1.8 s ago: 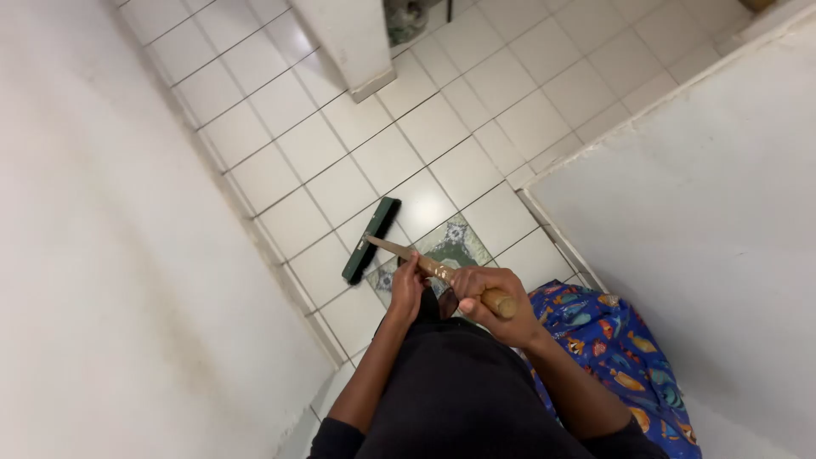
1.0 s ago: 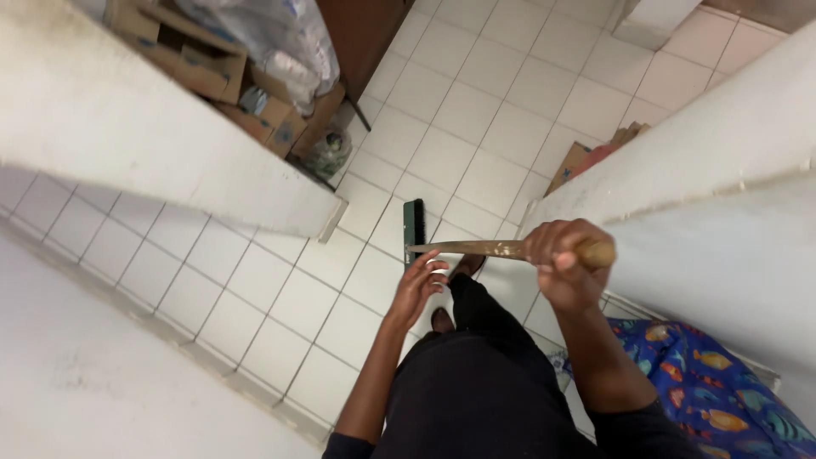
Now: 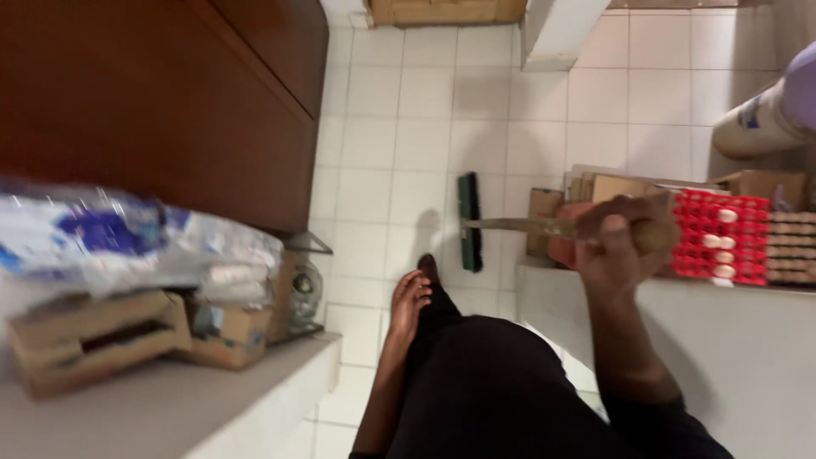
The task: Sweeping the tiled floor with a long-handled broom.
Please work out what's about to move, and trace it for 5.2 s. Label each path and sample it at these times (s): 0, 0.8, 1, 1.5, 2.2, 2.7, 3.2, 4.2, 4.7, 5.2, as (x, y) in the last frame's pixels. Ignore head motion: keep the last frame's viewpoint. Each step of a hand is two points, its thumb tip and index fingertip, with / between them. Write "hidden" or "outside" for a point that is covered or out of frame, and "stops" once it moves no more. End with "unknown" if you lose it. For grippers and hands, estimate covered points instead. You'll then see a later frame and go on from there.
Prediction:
green broom with long wooden handle: (507, 224) outside outside outside outside outside outside outside outside outside
left hand: (417, 281)/(420, 272) (499, 104)/(502, 107) (528, 66)/(531, 79) outside outside outside outside outside outside outside
right hand: (618, 216)/(602, 224) outside outside outside outside outside outside outside outside outside

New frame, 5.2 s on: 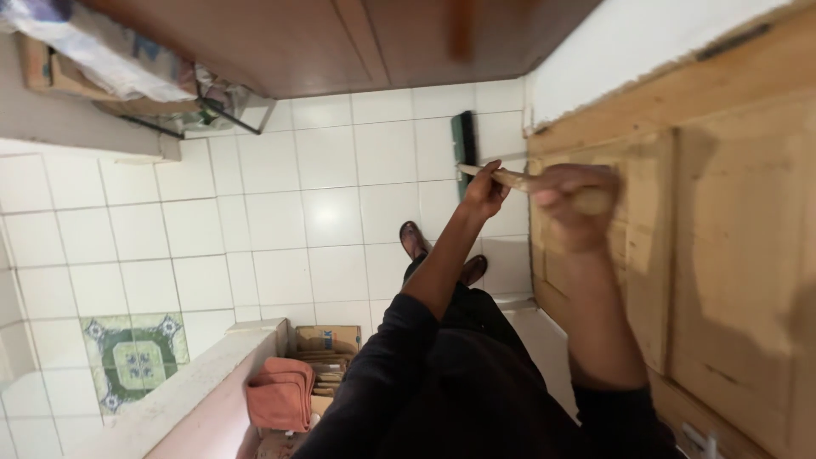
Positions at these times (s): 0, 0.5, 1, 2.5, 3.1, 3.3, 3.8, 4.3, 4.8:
green broom with long wooden handle: (495, 175) (377, 172) (452, 138) (342, 123) (356, 116) (314, 129) (280, 164) (360, 212) (473, 236)
left hand: (498, 160)/(498, 167) (407, 160)/(413, 169) (481, 128)/(493, 143) (363, 97)/(387, 89) (364, 112)/(393, 98) (321, 120)/(351, 96) (300, 134)/(308, 124) (341, 184)/(342, 166) (421, 213)/(425, 203)
right hand: (543, 196)/(556, 192) (491, 146)/(489, 168) (561, 115)/(549, 142) outside (277, 92)/(297, 94) (247, 57)/(275, 62) (300, 106)/(292, 81) (305, 165)/(315, 131) (387, 224)/(381, 204)

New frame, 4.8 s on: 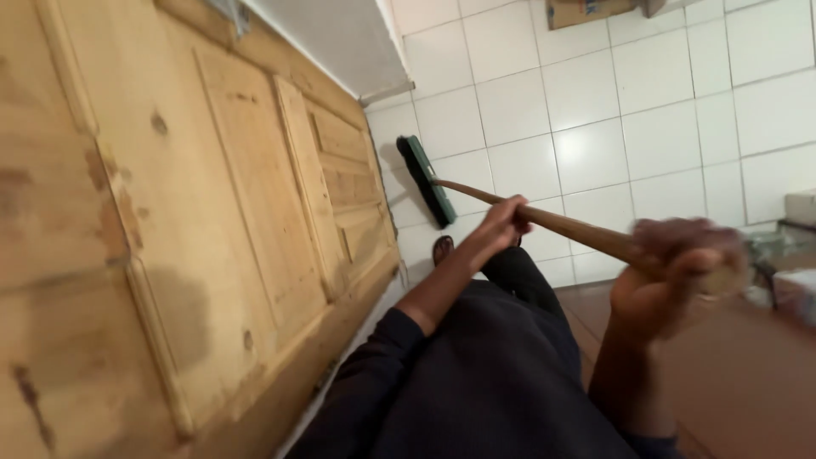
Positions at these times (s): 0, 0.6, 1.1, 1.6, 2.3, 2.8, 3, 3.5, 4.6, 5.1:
green broom with long wooden handle: (495, 200) (486, 198) (469, 220) (536, 184) (595, 145) (463, 149) (442, 133) (512, 91) (450, 104) (556, 34)
left hand: (525, 201)/(522, 211) (505, 189)/(513, 203) (483, 213)/(488, 225) (546, 187)/(544, 197) (512, 185)/(526, 195) (467, 141)/(472, 151) (458, 130)/(460, 142) (530, 111)/(538, 122) (462, 133)/(462, 127) (551, 90)/(553, 105)
right hand: (701, 262)/(678, 264) (678, 200)/(658, 201) (587, 223)/(592, 236) (619, 205)/(617, 237) (625, 173)/(631, 206) (550, 104)/(558, 140) (509, 81)/(526, 116) (480, 107)/(497, 121) (531, 40)/(547, 61) outside

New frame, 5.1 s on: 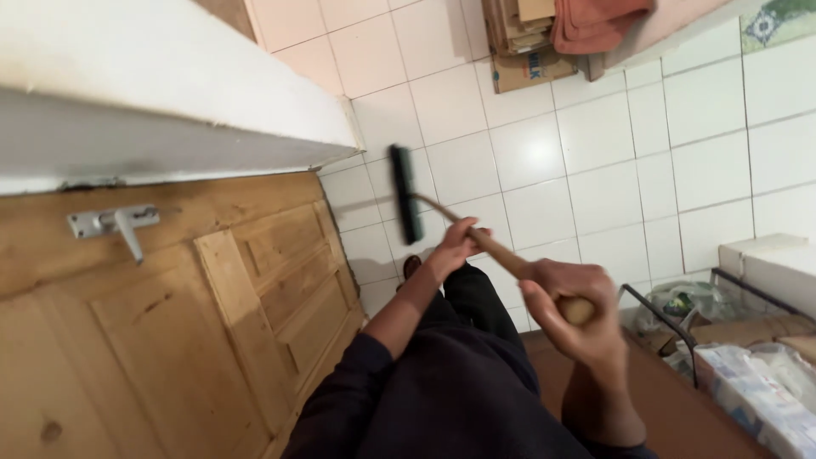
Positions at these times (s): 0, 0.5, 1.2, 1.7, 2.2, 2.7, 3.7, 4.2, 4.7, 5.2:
green broom with long wooden handle: (456, 221) (535, 169) (459, 115) (549, 160) (651, 222) (653, 174) (704, 169) (572, 250) (578, 273) (546, 353)
left hand: (475, 218)/(480, 225) (538, 189)/(537, 195) (478, 142)/(471, 156) (545, 189)/(534, 200) (612, 225)/(599, 237) (600, 191)/(589, 205) (621, 199)/(611, 206) (506, 263)/(503, 264) (525, 261)/(520, 263) (510, 320)/(496, 321)
right hand: (520, 281)/(552, 316) (450, 223)/(474, 244) (578, 144)/(557, 185) (662, 206)/(637, 223) (678, 281)/(701, 325) outside/(794, 221) (651, 221)/(619, 248) (646, 357)/(587, 330) (518, 375)/(486, 357) outside

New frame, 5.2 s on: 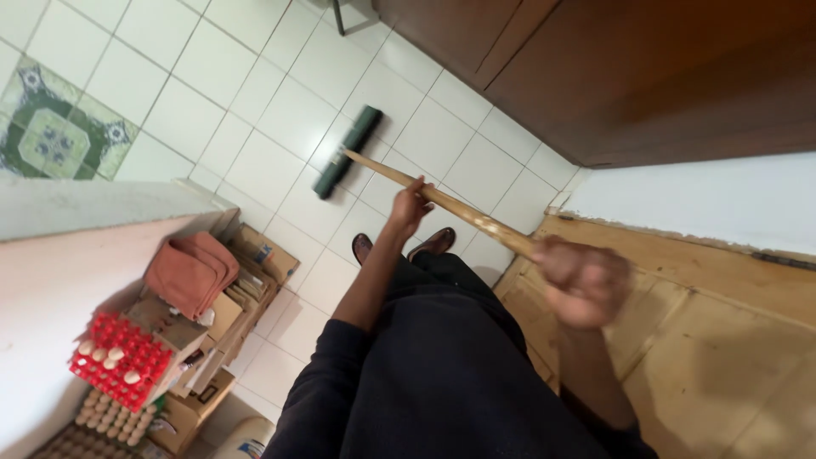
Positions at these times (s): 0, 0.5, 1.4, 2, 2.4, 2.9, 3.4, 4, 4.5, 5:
green broom with long wooden handle: (403, 180) (539, 198) (470, 84) (399, 31) outside outside outside (373, 26) (274, 53) (264, 109)
left hand: (419, 176)/(430, 185) (543, 209)/(547, 219) (505, 119)/(507, 125) (445, 59)/(450, 66) (391, 24)/(394, 29) outside outside (398, 23)/(407, 23) (329, 40)/(340, 45) (304, 86)/(319, 82)
right hand: (599, 274)/(581, 296) (639, 283)/(611, 298) (568, 36)/(555, 60) outside outside outside outside outside outside/(390, 2) outside

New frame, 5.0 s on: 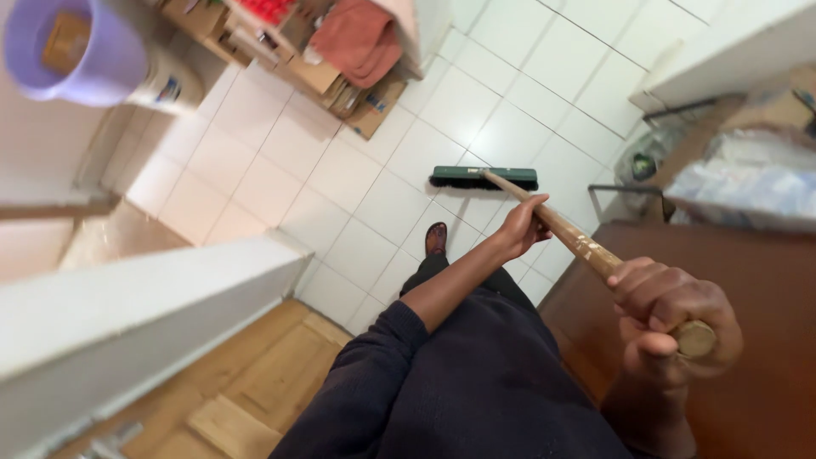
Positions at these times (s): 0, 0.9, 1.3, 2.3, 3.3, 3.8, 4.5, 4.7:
green broom with long wooden handle: (525, 196) (342, 270) (324, 279) (316, 216) (261, 215) (279, 143) (194, 186) (187, 187)
left hand: (543, 196)/(546, 210) (373, 224)/(382, 232) (361, 244)/(367, 248) (294, 270)/(304, 237) (297, 186)/(320, 179) (342, 117)/(351, 124) (252, 158)/(263, 163) (259, 156)/(265, 163)
right hand: (658, 348)/(658, 321) (396, 273)/(414, 240) (327, 263)/(349, 265) (334, 206)/(356, 210) (189, 135)/(218, 148) (200, 64)/(247, 87) (114, 103)/(153, 113) (92, 113)/(140, 135)

